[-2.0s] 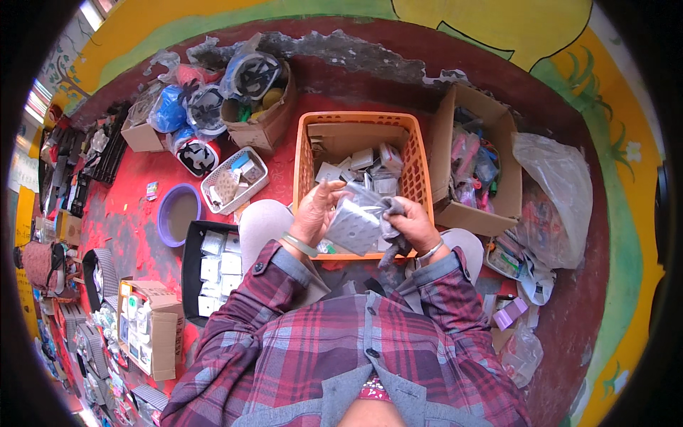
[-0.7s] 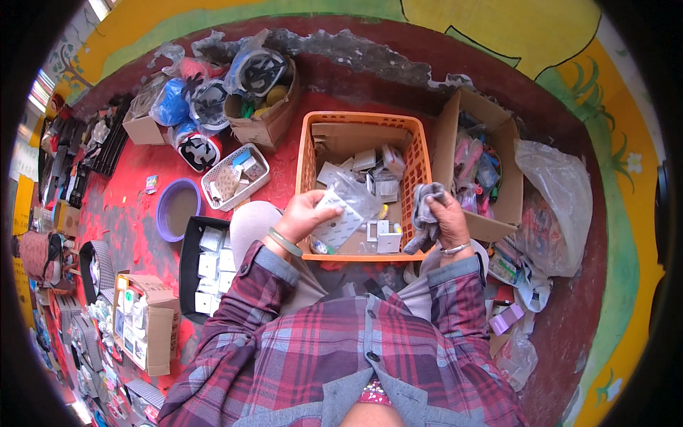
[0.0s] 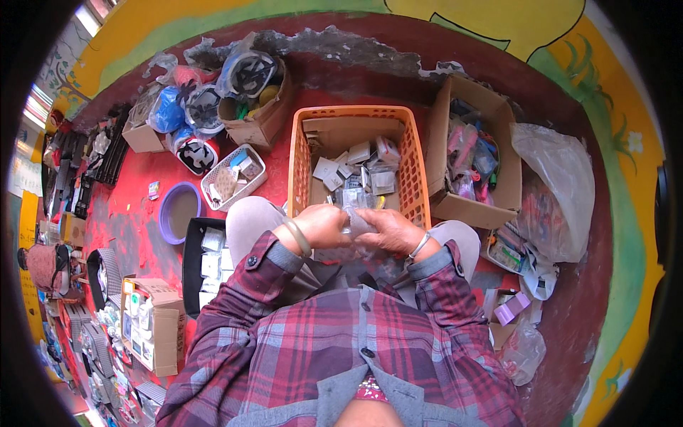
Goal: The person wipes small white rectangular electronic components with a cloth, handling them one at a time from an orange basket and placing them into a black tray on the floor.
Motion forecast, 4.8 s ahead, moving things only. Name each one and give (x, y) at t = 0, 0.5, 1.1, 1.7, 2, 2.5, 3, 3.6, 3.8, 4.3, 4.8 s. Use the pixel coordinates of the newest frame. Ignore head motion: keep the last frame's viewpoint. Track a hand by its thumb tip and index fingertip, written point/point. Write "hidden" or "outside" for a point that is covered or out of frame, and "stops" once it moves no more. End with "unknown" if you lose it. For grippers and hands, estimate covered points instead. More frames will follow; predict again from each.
gray cloth: (361, 226) (365, 237) (440, 199) (290, 267) (345, 216) (387, 230) (395, 246) (420, 216) (427, 190) (442, 164) (454, 186)
white component in clear plastic bag: (350, 227) (343, 243) (267, 218) (201, 230) (191, 298) (255, 265) (254, 261) (254, 261) hidden hidden hidden
left hand: (348, 244)/(342, 228) (342, 257)/(342, 239) (266, 209)/(275, 194) (197, 229)/(209, 211) (192, 301)/(195, 295) (254, 270)/(254, 269) (251, 265)/(237, 261) (256, 260)/(245, 245) (221, 203)/(218, 196) (349, 152)/(342, 154) (371, 165)/(351, 159)
right hand: (359, 240)/(353, 217) (370, 249)/(367, 244) (451, 198)/(440, 182) (300, 268)/(286, 262) (354, 196)/(344, 189) (393, 209)/(389, 203) (400, 226)/(397, 221) (446, 195)/(421, 187) (461, 164)/(434, 155) (475, 152)/(453, 140) (487, 171)/(467, 162)

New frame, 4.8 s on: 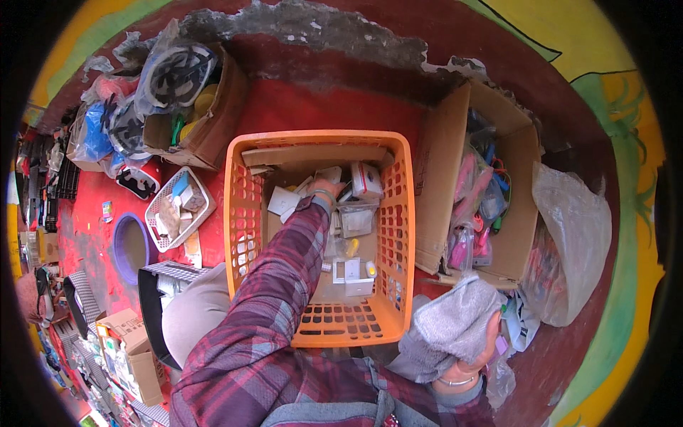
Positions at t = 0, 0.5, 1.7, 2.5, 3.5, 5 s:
gray cloth: (450, 326) (451, 311) (254, 275) (388, 207) (279, 295) (309, 327)
white square box: (329, 175) (337, 208) (298, 237) (258, 273) (250, 269) (278, 274)
left hand: (347, 186)/(322, 173) (301, 192)/(345, 189) (226, 246)/(266, 227) (212, 238)/(287, 228) (224, 235)/(277, 215) (253, 241)/(306, 220)
right hand: (503, 316)/(481, 286) (508, 308)/(483, 275) (248, 317)/(223, 285) (431, 215)/(429, 194) (295, 306)/(284, 270) (305, 285)/(305, 271)

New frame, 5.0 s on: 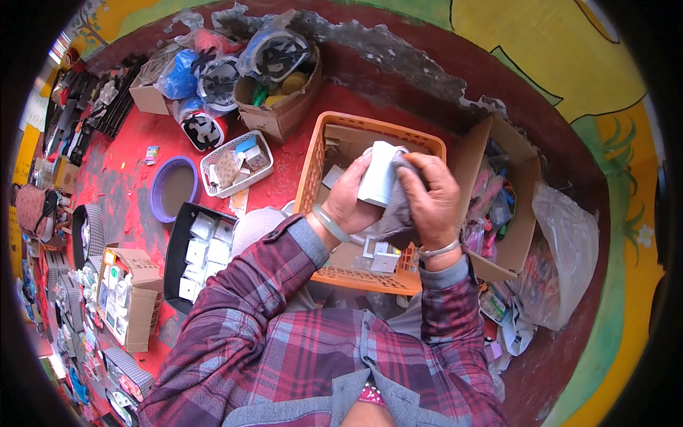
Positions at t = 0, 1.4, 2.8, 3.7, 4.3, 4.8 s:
gray cloth: (398, 205) (388, 226) (375, 222) (431, 161) (417, 161) (374, 180)
white square box: (379, 174) (376, 180) (376, 172) (369, 162) (388, 209) hidden
left hand: (367, 152)/(400, 148) (371, 156)/(402, 155) (354, 144)/(391, 143) (341, 137)/(381, 136) (382, 178)/(406, 181) (365, 169)/(389, 169)
right hand: (406, 170)/(408, 160) (405, 176)/(405, 170) (389, 194)/(389, 187) (424, 187)/(424, 151) (404, 166)/(406, 154) (354, 200)/(364, 163)

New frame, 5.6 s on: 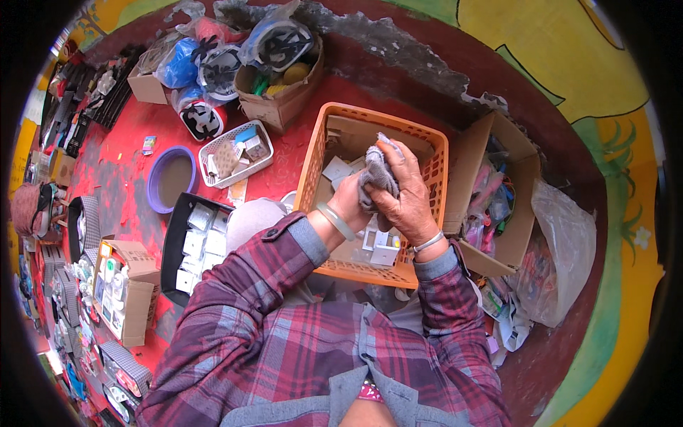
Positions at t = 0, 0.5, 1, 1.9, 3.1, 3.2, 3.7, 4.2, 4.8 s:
gray cloth: (377, 176) (423, 154) (416, 157) (405, 159) (405, 161) (379, 164) (448, 167) (395, 166) (395, 168)
white square box: hidden (395, 193) (379, 166) (374, 175) (377, 160) (371, 147) (376, 151) (365, 155) (367, 158)
left hand: (372, 164)/(390, 165) (387, 168)/(408, 174) (363, 139)/(400, 139) (362, 146)/(393, 145) (367, 141)/(405, 141) (361, 144)/(396, 138) (337, 121)/(387, 119) (345, 127)/(385, 122) (348, 127)/(388, 123)
right hand: (372, 184)/(383, 144) (423, 150)/(431, 139) (416, 165)/(420, 135) (390, 164)/(407, 136) (396, 171)/(421, 138) (370, 183)/(393, 141) (485, 158)/(462, 135) (386, 187)/(405, 147) (381, 193)/(404, 153)

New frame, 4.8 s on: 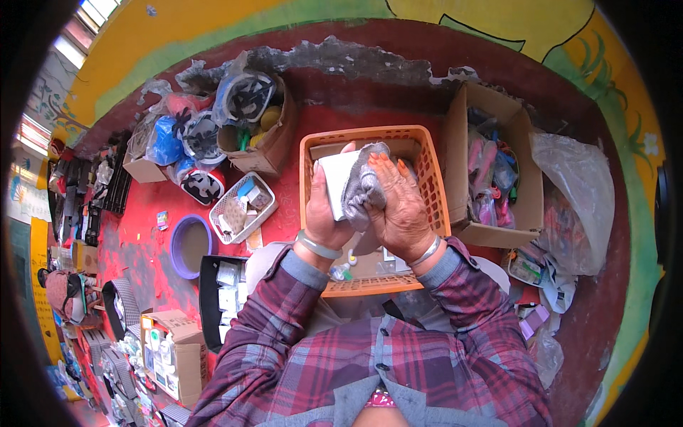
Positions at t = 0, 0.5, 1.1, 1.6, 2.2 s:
gray cloth: (365, 184) (360, 202) (351, 210) (342, 218) (338, 209)
white square box: (339, 183) (338, 178) (346, 173) (351, 172) (357, 172)
left hand: (311, 162)/(349, 143) (308, 161)/(348, 141) (325, 167)/(359, 153) (322, 164)/(358, 148) (327, 169)/(359, 153)
right hand: (362, 211)/(367, 168) (361, 220)/(364, 177) (353, 226)/(348, 185) (345, 233)/(341, 195) (344, 230)/(342, 188)

